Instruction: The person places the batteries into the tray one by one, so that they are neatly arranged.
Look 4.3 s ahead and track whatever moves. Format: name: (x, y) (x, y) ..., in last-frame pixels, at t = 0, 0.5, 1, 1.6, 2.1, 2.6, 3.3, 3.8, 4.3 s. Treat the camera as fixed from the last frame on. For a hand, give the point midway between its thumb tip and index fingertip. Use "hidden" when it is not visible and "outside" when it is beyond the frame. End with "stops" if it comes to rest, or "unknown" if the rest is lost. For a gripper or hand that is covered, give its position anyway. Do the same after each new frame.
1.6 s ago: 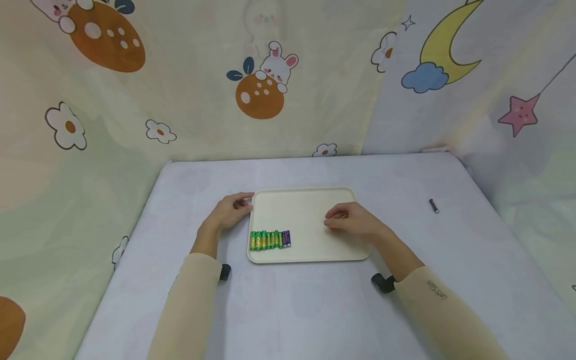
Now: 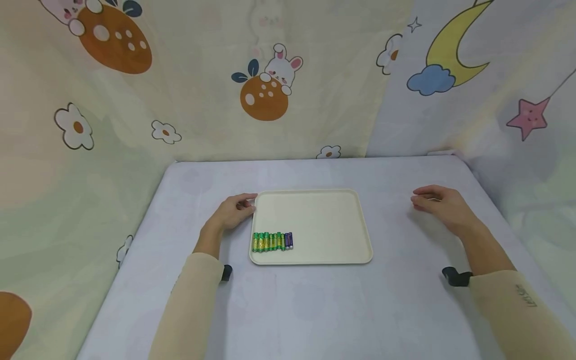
purple battery: (439, 209) (439, 209) (439, 209) (437, 209) (427, 209) (382, 203) (332, 210) (303, 234) (294, 239)
right hand: (417, 196) (439, 190) (448, 198) (442, 206) (430, 205) (384, 199) (334, 207) (304, 231) (298, 235)

